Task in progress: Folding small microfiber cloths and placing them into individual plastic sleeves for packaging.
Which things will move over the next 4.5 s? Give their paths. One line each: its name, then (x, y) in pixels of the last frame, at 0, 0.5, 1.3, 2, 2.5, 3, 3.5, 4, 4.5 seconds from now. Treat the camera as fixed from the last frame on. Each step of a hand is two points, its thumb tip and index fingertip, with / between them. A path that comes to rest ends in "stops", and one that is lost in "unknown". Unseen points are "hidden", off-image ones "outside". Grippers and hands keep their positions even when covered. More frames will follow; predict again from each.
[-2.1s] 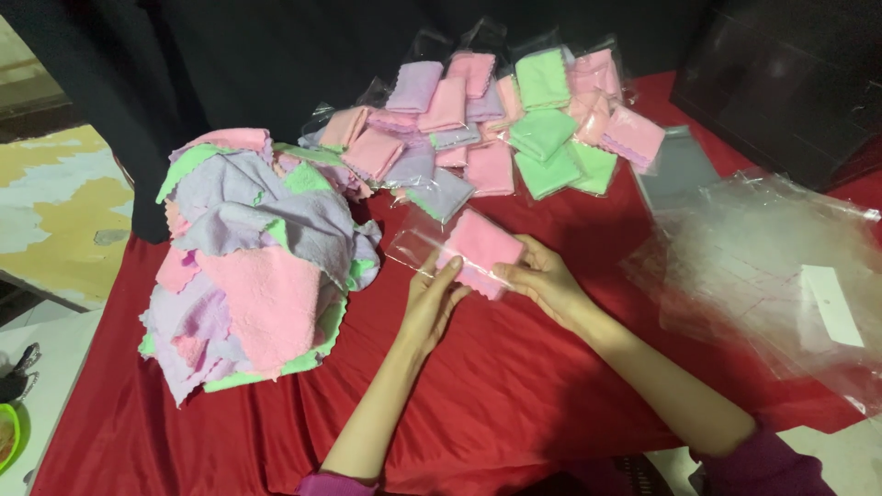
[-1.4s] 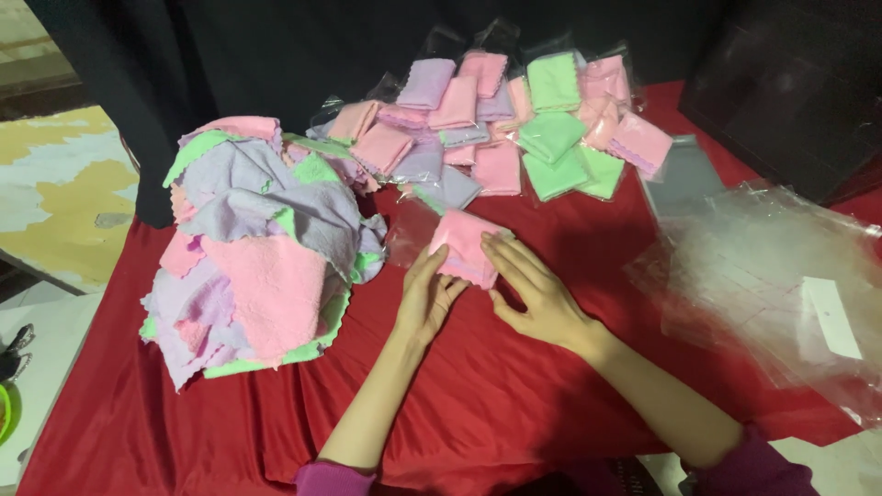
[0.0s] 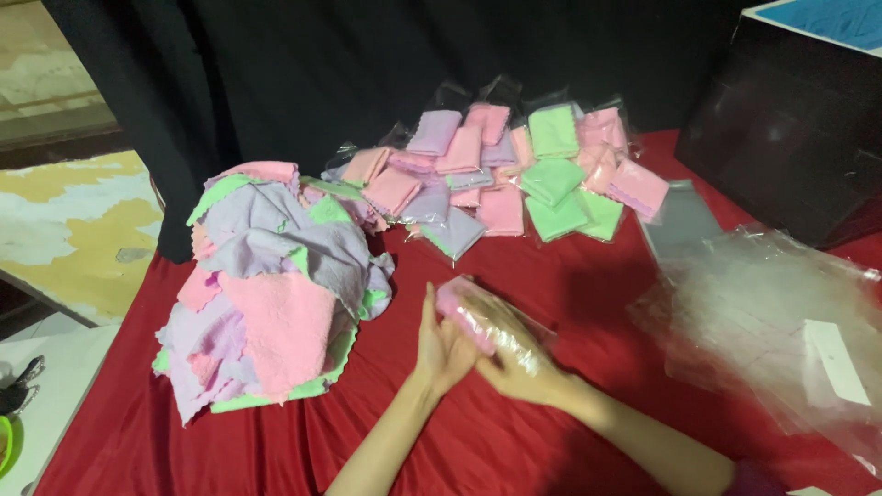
folded pink microfiber cloth: (466, 314) (474, 299) (469, 293) (496, 319) (472, 297) (409, 140) (399, 156) stops
clear plastic sleeve: (493, 325) (490, 301) (482, 293) (502, 308) (473, 288) (402, 134) (400, 151) stops
left hand: (431, 285)/(479, 280) (453, 291)/(456, 285) (458, 287)/(456, 274) (466, 299)/(473, 291) (451, 301)/(444, 294) (388, 142)/(354, 143) (318, 195)/(317, 187) (295, 324)/(290, 274) (344, 229)/(342, 229)
right hand: (473, 343)/(456, 295) (500, 317)/(480, 284) (510, 294)/(498, 285) (526, 289)/(523, 280) (538, 282)/(532, 273) (497, 331)/(490, 308) stops

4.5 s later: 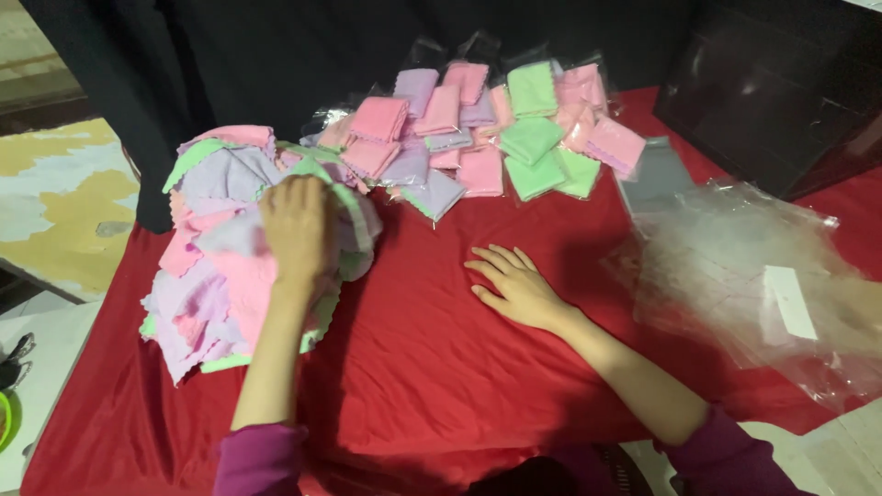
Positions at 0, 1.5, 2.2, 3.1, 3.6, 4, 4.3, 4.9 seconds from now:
lavender and green microfiber cloth: (283, 220) (484, 265) (476, 283) (479, 268) (498, 269) stops
left hand: (325, 191)/(324, 192) (478, 296)/(472, 282) (392, 247)/(392, 258) (426, 278)/(416, 236) (472, 255)/(474, 223) (473, 291)/(451, 245) (474, 310)/(454, 252) (469, 316)/(447, 249)
right hand: (476, 289)/(469, 265) (511, 241)/(510, 235) (551, 221)/(537, 218) (530, 292)/(527, 235) (528, 265)/(528, 238) (534, 256)/(539, 236) (513, 261)/(515, 262) (534, 254)/(556, 250)

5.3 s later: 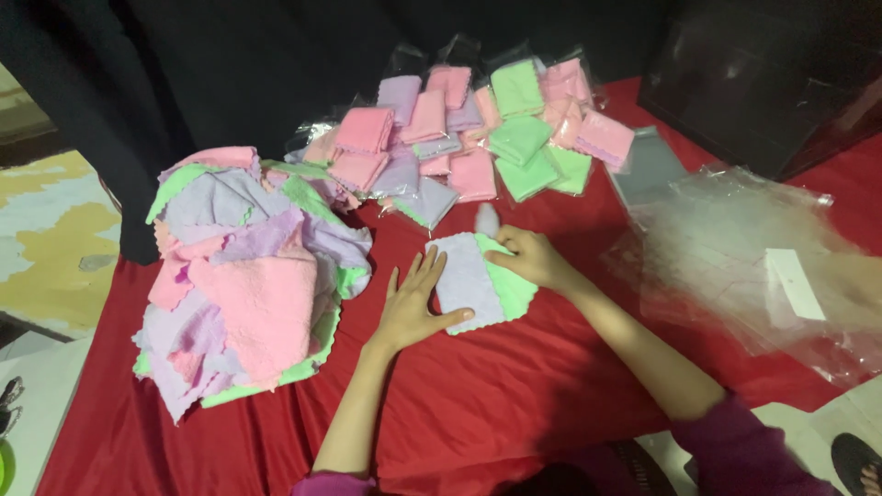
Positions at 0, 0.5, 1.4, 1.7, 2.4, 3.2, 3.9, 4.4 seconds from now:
lavender and green microfiber cloth: (482, 280) (466, 279) (462, 250) stops
left hand: (472, 319)/(444, 255) (425, 284)/(439, 251) (446, 262)/(441, 272) (445, 246)/(424, 253) (439, 267)/(428, 244) (431, 274)/(420, 252) (431, 275)/(419, 252) (466, 272)/(453, 244)
right hand: (489, 259)/(500, 252) (475, 268)/(458, 266) (484, 244)/(485, 243) (483, 238)/(489, 217) (555, 253)/(550, 224) (708, 235)/(712, 226) (698, 229)/(702, 228) (519, 235)/(512, 221)

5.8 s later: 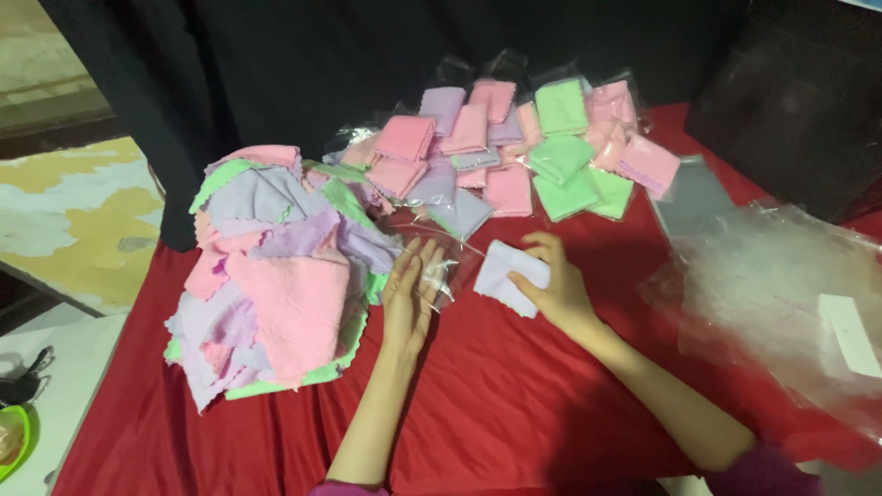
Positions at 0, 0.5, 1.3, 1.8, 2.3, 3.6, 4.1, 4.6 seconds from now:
lavender and green microfiber cloth: (511, 277) (499, 310) (500, 305) (501, 277) (508, 284) (492, 279) (492, 273) (478, 272)
clear plastic sleeve: (434, 260) (435, 263) (452, 256) (445, 266) (452, 266) stops
left hand: (417, 260)/(417, 240) (428, 262)/(428, 241) (447, 268)/(456, 247) (447, 272)/(452, 250) (478, 287)/(444, 247) (467, 279)/(459, 253) (458, 276)/(455, 254) (465, 277)/(448, 250)
right hand: (510, 279)/(528, 239) (497, 304)/(499, 271) (499, 297)/(504, 270) (511, 270)/(512, 264) (500, 287)/(506, 271) (499, 281)/(492, 267) (501, 281)/(501, 256) (505, 275)/(503, 269)

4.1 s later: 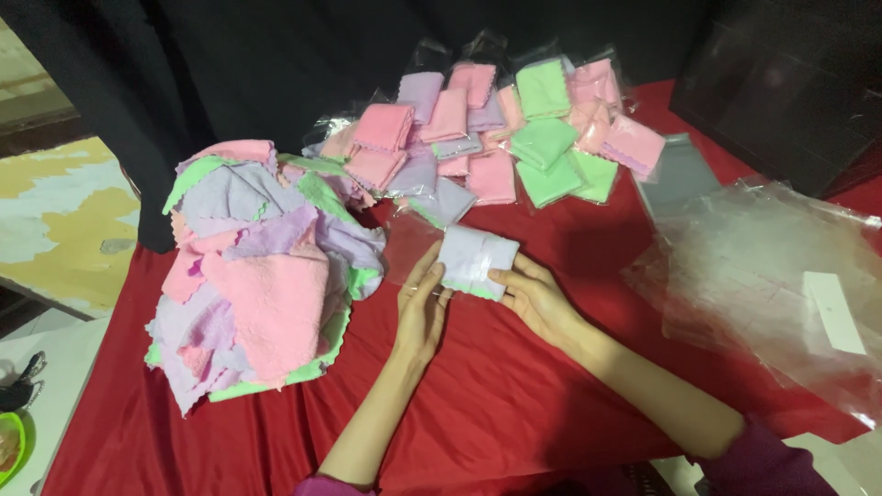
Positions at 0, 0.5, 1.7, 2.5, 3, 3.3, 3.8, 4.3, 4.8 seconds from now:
lavender and green microfiber cloth: (477, 262) (462, 262) (435, 280) (457, 275) (458, 271) (460, 271) (465, 275) (483, 268) (477, 149)
clear plastic sleeve: (433, 254) (439, 251) (431, 280) (465, 277) (476, 271) (476, 272) (479, 270) (492, 262) (482, 137)
left hand: (441, 267)/(439, 245) (448, 268)/(432, 241) (367, 256)/(408, 231) (418, 255)/(426, 240) (453, 279)/(446, 256) (445, 280)/(445, 259) (458, 283)/(453, 264) (470, 271)/(467, 263) (477, 153)/(452, 148)
right hand: (485, 270)/(486, 244) (489, 264)/(488, 258) (463, 306)/(444, 293) (484, 276)/(472, 279) (480, 295)/(472, 287) (483, 287)/(474, 277) (504, 278)/(491, 276) (534, 269)/(529, 273) (565, 240)/(557, 242)

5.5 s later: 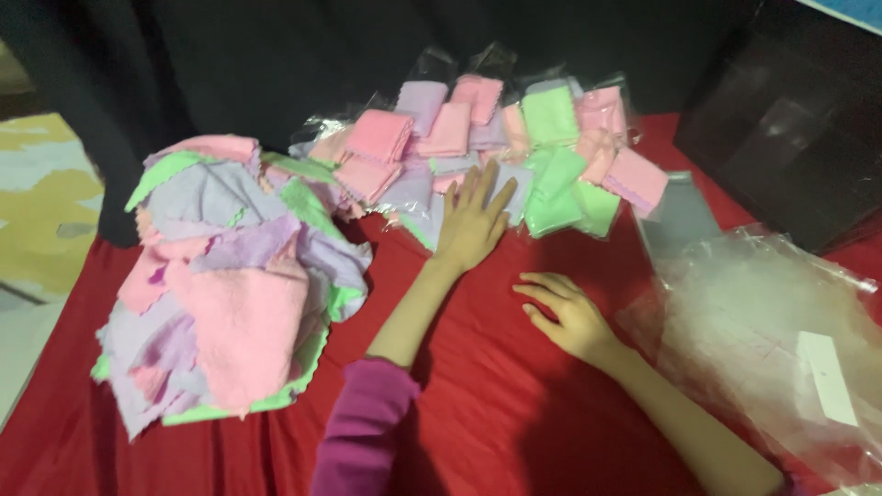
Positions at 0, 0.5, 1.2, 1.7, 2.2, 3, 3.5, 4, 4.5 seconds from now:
pink and purple microfiber cloth: (248, 322) (259, 310) (310, 322) (457, 380) (485, 325) (474, 325) (486, 322) (482, 315) (478, 319)
left hand: (505, 216)/(515, 183) (264, 261)/(258, 250) (376, 264)/(371, 259) (503, 346)/(496, 325) (427, 327)/(424, 320) (375, 290)/(373, 292) (389, 317)/(400, 282) (419, 339)/(406, 298) (409, 339)/(397, 287)
right hand: (525, 306)/(517, 289) (519, 307)/(511, 289) (517, 313)/(509, 285) (517, 321)/(515, 313) (559, 271)/(561, 260) (553, 279)/(570, 263) (536, 293)/(544, 253) (541, 318)/(548, 264) (542, 331)/(544, 275)

